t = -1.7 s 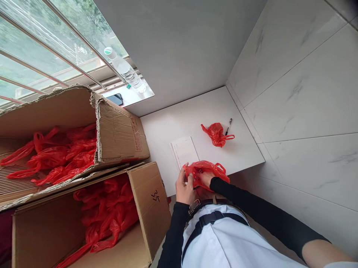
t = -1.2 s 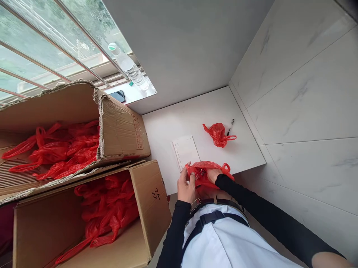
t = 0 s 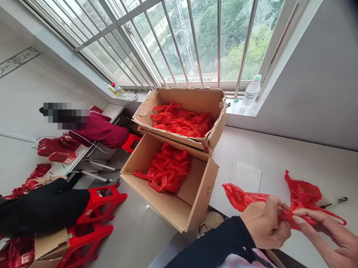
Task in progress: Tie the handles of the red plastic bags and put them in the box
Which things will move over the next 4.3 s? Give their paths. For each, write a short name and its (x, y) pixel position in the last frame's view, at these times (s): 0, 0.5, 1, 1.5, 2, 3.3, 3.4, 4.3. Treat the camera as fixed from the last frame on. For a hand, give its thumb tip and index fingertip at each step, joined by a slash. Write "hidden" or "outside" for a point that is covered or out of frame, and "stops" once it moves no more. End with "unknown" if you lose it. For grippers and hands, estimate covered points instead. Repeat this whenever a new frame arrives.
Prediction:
red plastic bag: (252, 201) (269, 200) (269, 193) (284, 206) (269, 192) (269, 193) (270, 193) (248, 178)
left hand: (287, 228)/(288, 205) (284, 210)/(287, 202) (300, 212)/(305, 211) (286, 195)/(294, 208) (295, 218)/(295, 218) (278, 203)/(294, 204) (279, 202)/(296, 199) (248, 177)/(258, 187)

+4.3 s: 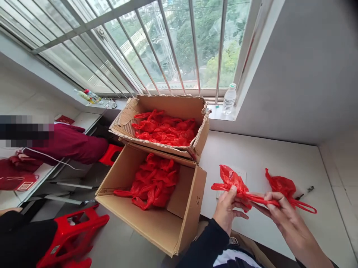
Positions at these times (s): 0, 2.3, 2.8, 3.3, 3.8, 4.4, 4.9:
red plastic bag: (282, 187) (282, 187) (282, 187) (250, 203) (244, 207) (240, 198) (242, 202)
right hand: (268, 204)/(262, 200) (294, 194)/(292, 196) (291, 193)/(288, 193) (265, 207)/(258, 203) (259, 207)/(254, 205) (255, 202)/(255, 201) (262, 204)/(262, 202)

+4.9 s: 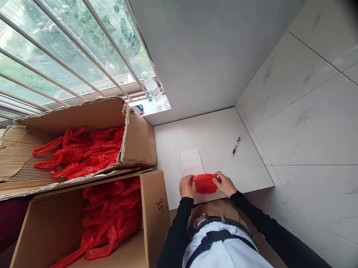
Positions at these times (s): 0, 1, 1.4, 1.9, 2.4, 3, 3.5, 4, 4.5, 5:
red plastic bag: (205, 183) (210, 183) (210, 180) (208, 178) (206, 181) (208, 177) (207, 179) (216, 189) (195, 185) (208, 189)
left hand: (193, 182)/(196, 177) (194, 179)/(190, 180) (201, 181)/(193, 178) (198, 172)/(198, 179) (195, 172)/(201, 178) (196, 171)/(200, 177) (196, 176)/(196, 175) (192, 188)/(192, 195) (198, 199)/(201, 188) (171, 197)/(175, 187)
right hand: (214, 179)/(214, 177) (228, 180)/(227, 179) (229, 179)/(232, 169) (209, 184)/(211, 178) (207, 183)/(207, 178) (208, 181)/(209, 176) (221, 181)/(215, 176) unknown

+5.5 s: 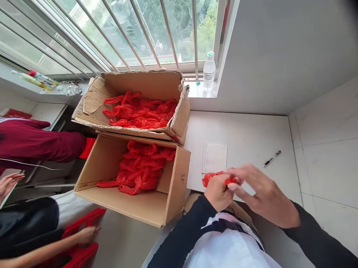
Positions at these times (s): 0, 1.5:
red plastic bag: (217, 179) (147, 174)
left hand: (240, 186)/(240, 190) (122, 190)/(121, 191)
right hand: (233, 184)/(225, 173) (162, 164)/(164, 166)

